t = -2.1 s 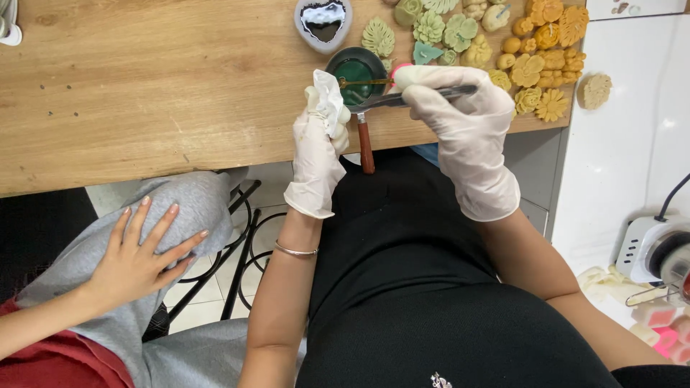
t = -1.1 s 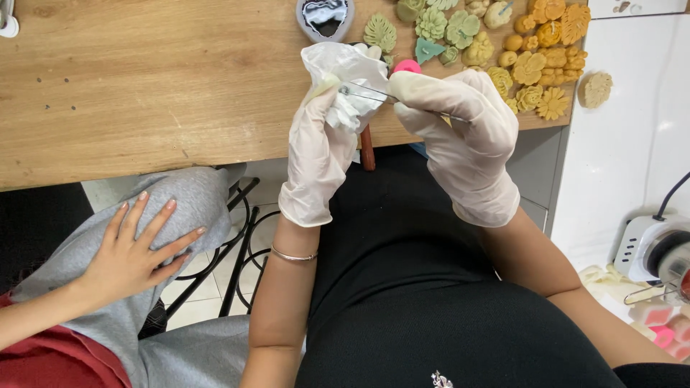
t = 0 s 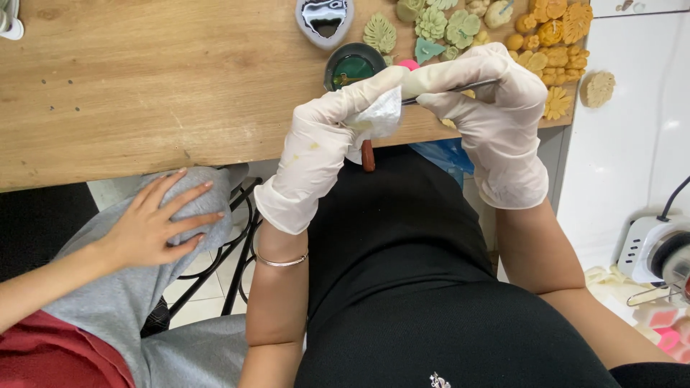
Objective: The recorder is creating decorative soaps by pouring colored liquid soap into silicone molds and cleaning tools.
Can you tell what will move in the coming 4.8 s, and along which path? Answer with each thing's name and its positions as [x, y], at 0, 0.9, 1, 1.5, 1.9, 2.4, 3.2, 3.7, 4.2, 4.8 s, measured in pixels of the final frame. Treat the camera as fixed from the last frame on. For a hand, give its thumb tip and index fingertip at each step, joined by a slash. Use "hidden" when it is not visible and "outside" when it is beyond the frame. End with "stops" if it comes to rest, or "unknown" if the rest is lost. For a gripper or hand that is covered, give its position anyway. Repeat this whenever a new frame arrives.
crumpled white tissue: [374, 116] [400, 85] [405, 86] [500, 56] [610, 8] [558, 30] [433, 107] [264, 127] [256, 118] [256, 118]
curved metal tweezers: [444, 91] [517, 75] [510, 82] [597, 65] [666, 29] [614, 41] outside [356, 90] [348, 68] hidden
small wax-coated metal disc: hidden hidden hidden hidden [625, 2] [588, 27] hidden hidden hidden hidden
left hand: [374, 110]/[393, 78] [375, 99]/[390, 71] [382, 105]/[393, 64] [474, 88]/[495, 36] [597, 23]/outside [555, 40]/[560, 37] [423, 110]/[430, 94] [263, 137]/[255, 114] [252, 126]/[249, 105] [252, 126]/[250, 115]
right hand: [416, 95]/[436, 80] [493, 75]/[520, 70] [489, 79]/[520, 69] [588, 58]/[616, 52] [654, 26]/[678, 29] [619, 38]/[621, 40] outside [347, 98]/[347, 88] [353, 74]/[346, 69] [374, 68]/[364, 63]

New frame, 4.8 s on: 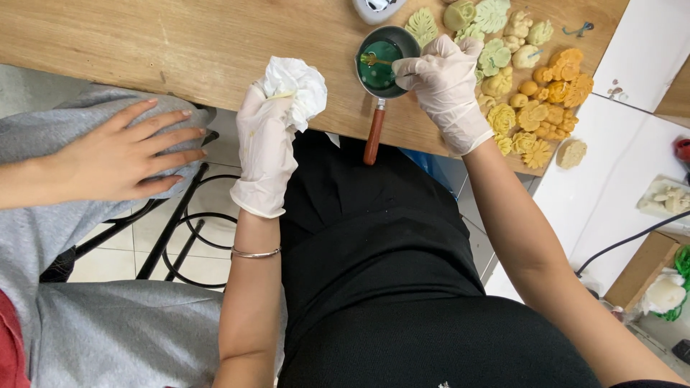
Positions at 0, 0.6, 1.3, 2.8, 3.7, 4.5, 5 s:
thin gold stirring spoon: [386, 63] [386, 63] [386, 63] [386, 63] [386, 63] [388, 48] [388, 49]
left hand: [289, 96]/[288, 83] [287, 98]/[288, 81] [284, 96]/[285, 78] [293, 93]/[297, 77] [294, 88]/[300, 76] stops
right hand: [412, 80]/[404, 72] [412, 73]/[404, 72] [407, 71]/[401, 70] [405, 71]/[401, 66] [398, 74]/[392, 63] [417, 56]/[412, 46] [412, 61]/[408, 50]

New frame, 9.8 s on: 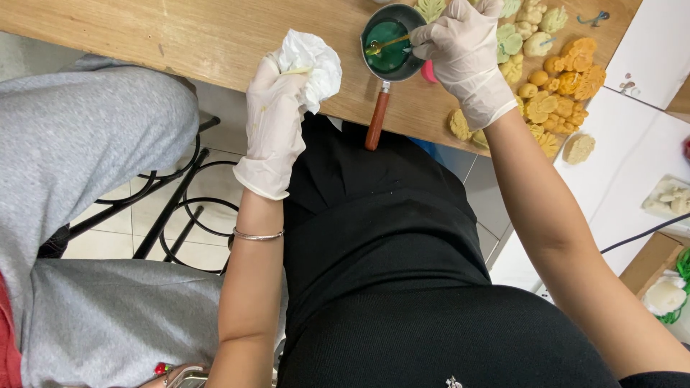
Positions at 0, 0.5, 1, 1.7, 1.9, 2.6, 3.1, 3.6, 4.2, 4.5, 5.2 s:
crumpled white tissue: [310, 66] [316, 66] [356, 66] [368, 70] [358, 77] [367, 91] [401, 72] [415, 81] [419, 98] [363, 90] [377, 92]
curved metal tweezers: hidden [433, 44] [418, 75] [414, 110] [478, 110] [472, 119] [465, 122] [462, 121] [486, 127] [547, 105] [520, 114]
small wax-coated metal disc: hidden [409, 55] [380, 67] hidden hidden hidden [391, 80] [411, 87] hidden hidden hidden
left hand: [302, 73]/[306, 54] [307, 76]/[313, 61] [342, 74]/[357, 47] [347, 82]/[347, 55] [349, 84]/[358, 58] [364, 90]/[367, 81] [373, 87]/[388, 58] [383, 96]/[396, 71] [407, 94]/[412, 78] [343, 84]/[350, 74] [357, 100]/[366, 77]
right hand: [425, 56]/[422, 43] [436, 37]/[447, 29] [415, 70]/[431, 67] [425, 136]/[426, 118] [467, 121]/[493, 108] [460, 127]/[486, 121] [447, 122]/[472, 112] [446, 115]/[470, 105] [464, 117]/[488, 105] [541, 99]/[565, 102] [517, 105]/[536, 107]

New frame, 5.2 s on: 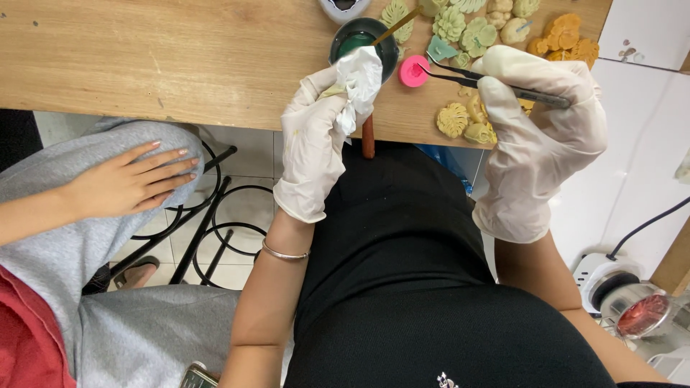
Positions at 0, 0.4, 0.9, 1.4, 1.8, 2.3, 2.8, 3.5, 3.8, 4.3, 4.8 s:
crumpled white tissue: [358, 83] [332, 118] [338, 96] [370, 114] [390, 107] [375, 106] [386, 82] [376, 85] [387, 83] [393, 87] [369, 93]
curved metal tweezers: [494, 84] [508, 78] [504, 79] [497, 85] [490, 87] [492, 88] [437, 99] [423, 100] [452, 91] [616, 36] [593, 40]
small wax-coated metal disc: hidden hidden hidden hidden hidden hidden [375, 86] [377, 87] [390, 84] [560, 9] [563, 36]
left hand: [338, 95]/[345, 70] [349, 102]/[346, 122] [310, 72]/[337, 70] [363, 98]/[373, 86] [389, 100]/[396, 89] [378, 99]/[378, 52] [369, 128]/[393, 45] [374, 124]/[371, 108] [376, 113]/[382, 103] [379, 90]/[395, 68] [367, 94]/[364, 77]
right hand: [490, 74]/[510, 73] [503, 67]/[528, 63] [499, 67]/[522, 64] [489, 75]/[514, 74] [485, 75]/[508, 73] [483, 75]/[510, 73] [423, 100]/[436, 87] [412, 96]/[423, 90] [444, 85]/[459, 76] [622, 27]/[636, 29] [622, 35]/[639, 40]

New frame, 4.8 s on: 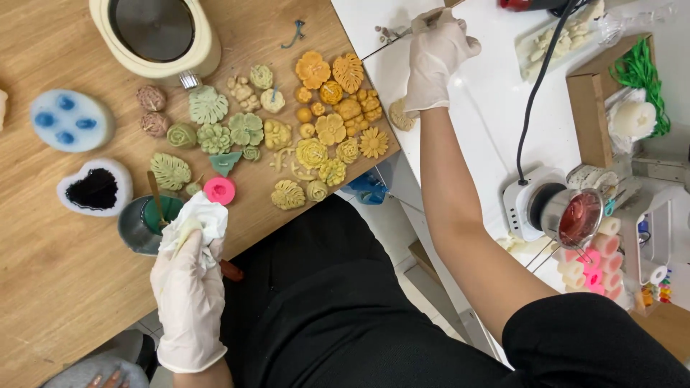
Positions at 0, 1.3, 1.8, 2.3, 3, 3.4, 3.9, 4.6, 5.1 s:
crumpled white tissue: [199, 224] [117, 242] [116, 244] [118, 242] [120, 245] [121, 244] [123, 242] [139, 228] [133, 222]
curved metal tweezers: [410, 30] [208, 160] [208, 156] [212, 159] [213, 168] [214, 165] [216, 161] [197, 181] [150, 215]
left hand: [194, 232]/[190, 210] [108, 259]/[104, 243] [107, 261]/[104, 243] [109, 259]/[104, 242] [111, 260]/[105, 243] [111, 261]/[106, 243] [113, 259]/[108, 242] [121, 247]/[122, 236] [85, 249]/[110, 216]
right hand: [430, 15]/[447, 14] [215, 163]/[199, 156] [219, 158]/[207, 153] [229, 157]/[207, 154] [226, 167]/[210, 160] [232, 158]/[216, 158] [228, 157]/[220, 157] [183, 176]/[177, 177] [152, 211]/[136, 211]

